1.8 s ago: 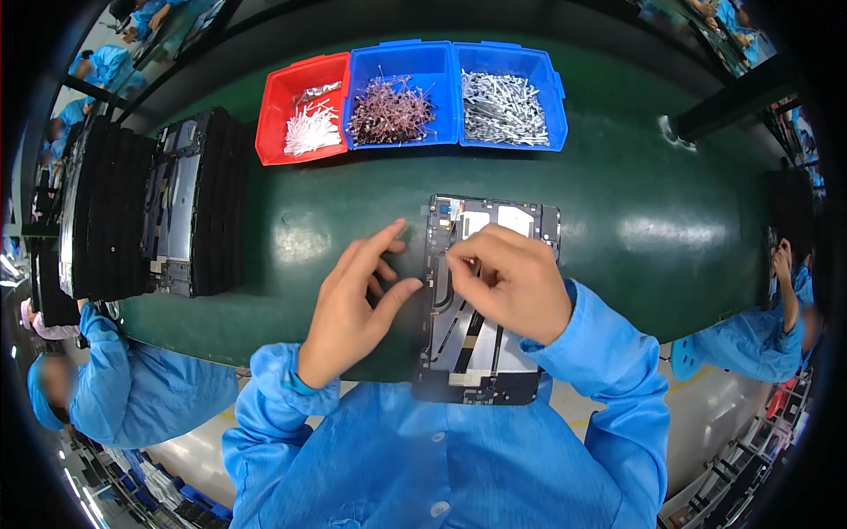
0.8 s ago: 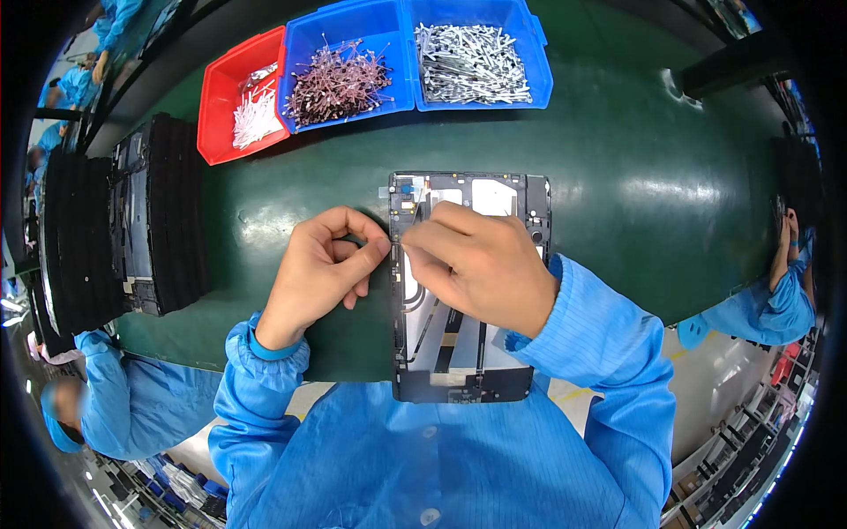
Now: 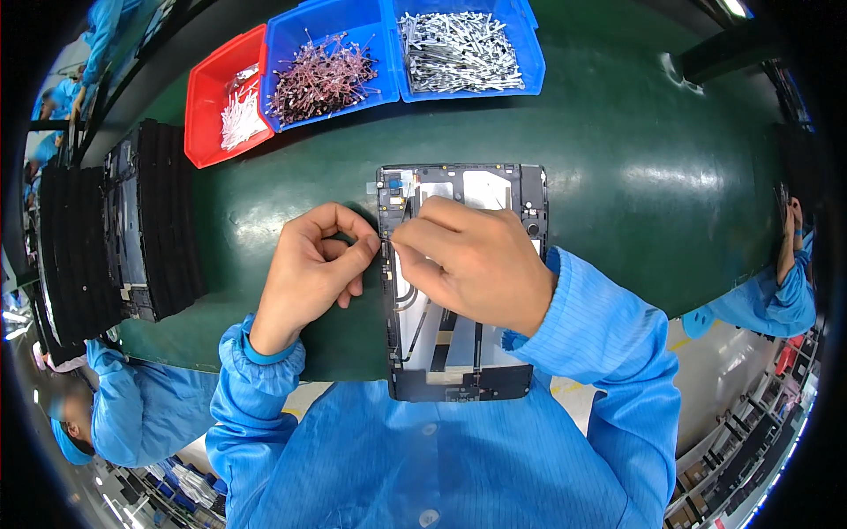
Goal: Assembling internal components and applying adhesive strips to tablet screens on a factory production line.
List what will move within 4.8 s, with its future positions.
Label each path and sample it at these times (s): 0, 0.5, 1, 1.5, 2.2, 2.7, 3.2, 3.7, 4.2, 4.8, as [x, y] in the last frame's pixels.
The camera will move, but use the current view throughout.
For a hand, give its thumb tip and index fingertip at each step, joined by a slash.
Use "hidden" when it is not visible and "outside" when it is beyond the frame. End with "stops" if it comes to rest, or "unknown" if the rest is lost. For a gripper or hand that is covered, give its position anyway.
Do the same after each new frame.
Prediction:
white perforated strip: hidden hidden hidden hidden [493, 49] [397, 221] [387, 218] [425, 184] [489, 192] [491, 287]
left hand: [374, 244]/[368, 242] [377, 242]/[367, 240] [390, 244]/[379, 233] [382, 231]/[378, 227] [382, 221]/[383, 218] [383, 230]/[389, 214] [365, 215]/[377, 221] [214, 141]/[215, 125] [215, 165]/[203, 142] [428, 314]/[428, 274]
right hand: [411, 255]/[408, 246] [422, 251]/[419, 244] [430, 241]/[438, 235] [460, 65]/[460, 59] [465, 52]/[471, 44] [401, 216]/[394, 194] [403, 228]/[402, 218] [433, 194]/[437, 186] [498, 185]/[499, 185] [495, 289]/[505, 285]

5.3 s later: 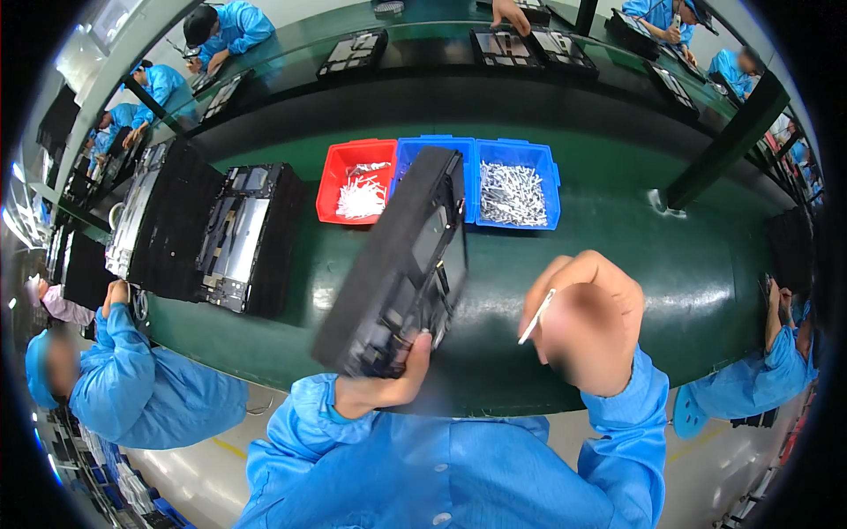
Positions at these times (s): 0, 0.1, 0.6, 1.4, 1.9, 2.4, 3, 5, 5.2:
tablet screen assembly on black foam pad: [404, 264] [412, 273] [412, 278] [418, 285] [417, 284] [419, 289] [419, 289] [427, 290] [394, 272]
white perforated strip: [536, 316] [514, 330] [445, 333] [444, 343] [446, 342] [447, 346] [448, 345] [457, 349] [374, 323]
left hand: [424, 340]/[416, 321] [423, 338]/[419, 317] [425, 326]/[411, 291] [426, 322]/[405, 280] [423, 322]/[406, 285] [425, 323]/[406, 280] [423, 322]/[408, 280] [436, 323]/[412, 280] [417, 332]/[408, 318]
right hand: [544, 315]/[545, 305] [524, 322]/[527, 314] [456, 329]/[459, 329] [452, 342]/[457, 341] [454, 339]/[461, 340] [452, 348]/[459, 343] [453, 330]/[456, 317] [456, 382]/[458, 299] [490, 357]/[486, 297]

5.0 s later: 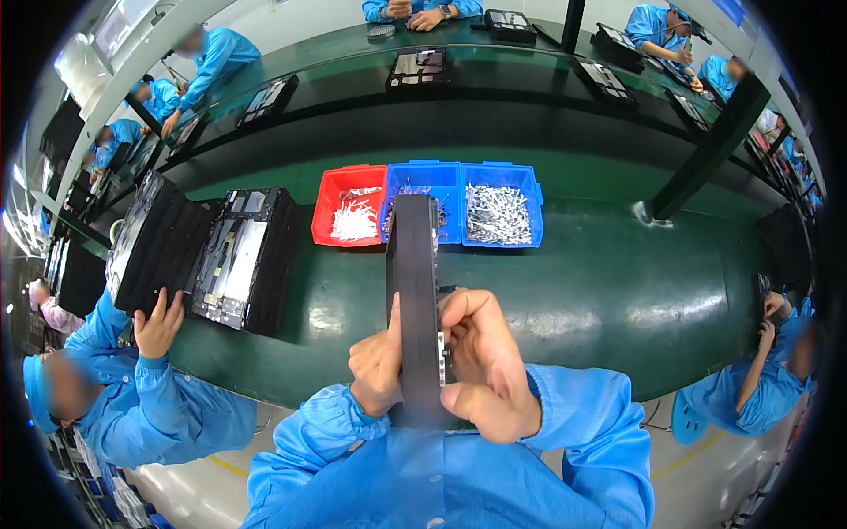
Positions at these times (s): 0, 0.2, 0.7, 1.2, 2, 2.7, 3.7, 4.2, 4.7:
tablet screen assembly on black foam pad: [417, 307] [387, 291] [457, 358] [444, 365] [497, 359] [403, 291] [225, 249] stops
white perforated strip: [442, 358] [368, 339] hidden hidden hidden hidden hidden hidden hidden
left hand: [427, 338]/[402, 298] [409, 347]/[400, 334] [428, 345]/[432, 316] [431, 319]/[446, 299] [406, 425]/[417, 343] [315, 370]/[323, 336] [189, 308]/[202, 304] [202, 306]/[216, 328] [344, 291]/[338, 284]
right hand: [442, 390]/[442, 313] [471, 364]/[467, 310] [496, 364]/[482, 343] [462, 391]/[441, 393] [564, 366]/[530, 336] [449, 344]/[436, 319] [453, 326]/[445, 321] [456, 325]/[448, 321] [442, 325]/[439, 317]

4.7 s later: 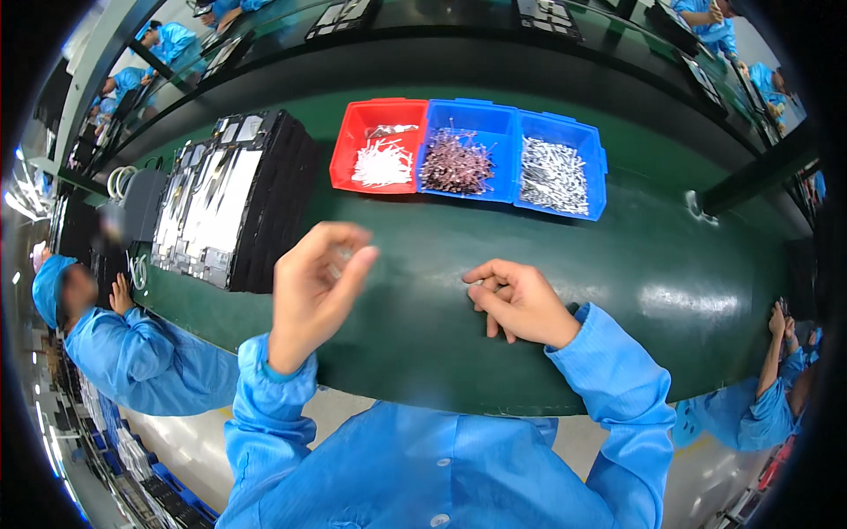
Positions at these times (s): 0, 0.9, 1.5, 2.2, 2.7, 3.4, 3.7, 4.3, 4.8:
thin dark adhesive strip: [474, 282] [478, 277] [481, 274] [481, 282] [482, 288] [490, 283] [488, 285] [487, 277] [482, 245]
left hand: [365, 251]/[358, 242] [407, 198]/[407, 188] [467, 277]/[471, 265] [472, 287]/[478, 270] [471, 297]/[480, 277] [477, 290]/[485, 277] [477, 287]/[482, 281] [461, 271]/[468, 264] [461, 244]/[461, 242]
right hand: [475, 296]/[471, 285] [476, 305]/[470, 293] [494, 287]/[495, 268] [490, 293]/[492, 283] [485, 300]/[493, 287] [494, 297]/[501, 285] [492, 298]/[499, 286] [502, 291]/[509, 284] [620, 200]/[609, 205]

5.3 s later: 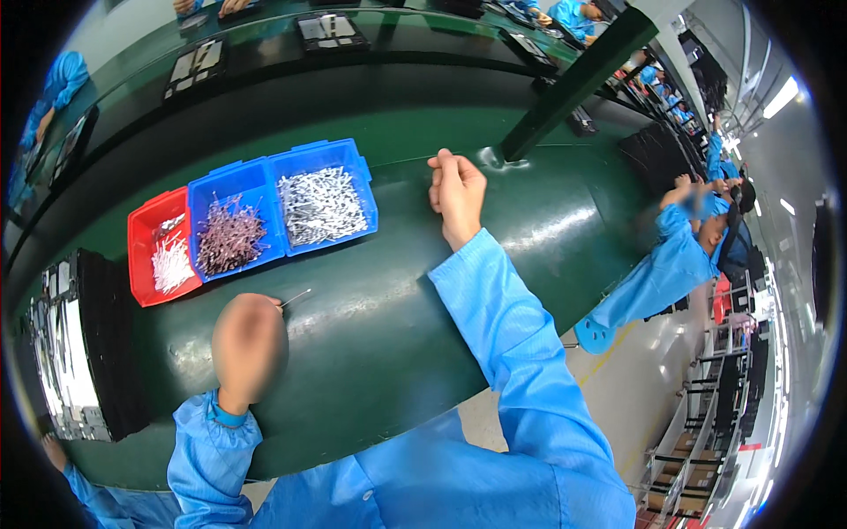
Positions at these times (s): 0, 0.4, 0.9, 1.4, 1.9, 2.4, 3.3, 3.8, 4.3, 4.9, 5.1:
thin dark adhesive strip: [295, 298] [302, 290] [305, 300] [305, 301] [305, 301] [310, 289] [288, 288] [299, 293] [304, 303] [275, 287] [274, 288]
left hand: [276, 308]/[275, 307] [282, 302]/[280, 298] [284, 312]/[281, 311] [295, 304]/[287, 296] [291, 311]/[287, 308] [290, 303]/[286, 300] [273, 297]/[274, 297] [277, 299]/[279, 299] [284, 314]/[283, 312] [257, 298]/[256, 299] [257, 299]/[255, 299]
right hand: [443, 152]/[433, 166] [521, 197]/[540, 168] [669, 252]/[682, 228] [725, 252]/[737, 238] [702, 284]/[722, 244] [673, 277]/[676, 183] [297, 500]/[251, 443] [287, 371]/[276, 365] [435, 162]/[430, 173] [395, 185]/[403, 192] [393, 186]/[402, 192]

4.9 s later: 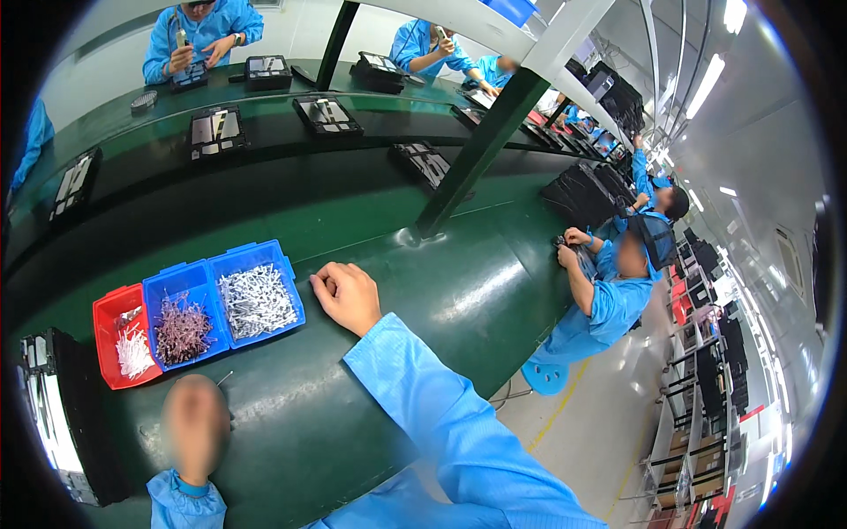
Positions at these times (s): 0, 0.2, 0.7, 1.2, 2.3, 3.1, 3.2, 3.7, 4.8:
thin dark adhesive strip: [224, 378] [223, 379] [226, 381] [221, 379] [237, 383] [241, 383] [241, 386] [269, 404] [293, 469]
tablet screen assembly on black foam pad: [425, 163] [425, 163] [425, 163] [425, 163] [425, 163] [363, 201] [353, 226] [364, 414] [261, 483]
left hand: [209, 388]/[209, 389] [209, 389]/[208, 389] [213, 390]/[213, 390] [206, 388]/[206, 389] [222, 394]/[221, 392] [228, 394]/[226, 392] [228, 396]/[226, 393] [255, 416]/[254, 410] [290, 477]/[283, 472]
right hand: [318, 279]/[326, 284] [317, 279]/[325, 284] [319, 280]/[327, 285] [317, 279]/[324, 283] [380, 219]/[411, 211] [369, 219]/[348, 233] [364, 250]/[350, 262] [404, 482]/[381, 512] [286, 413]/[281, 384]

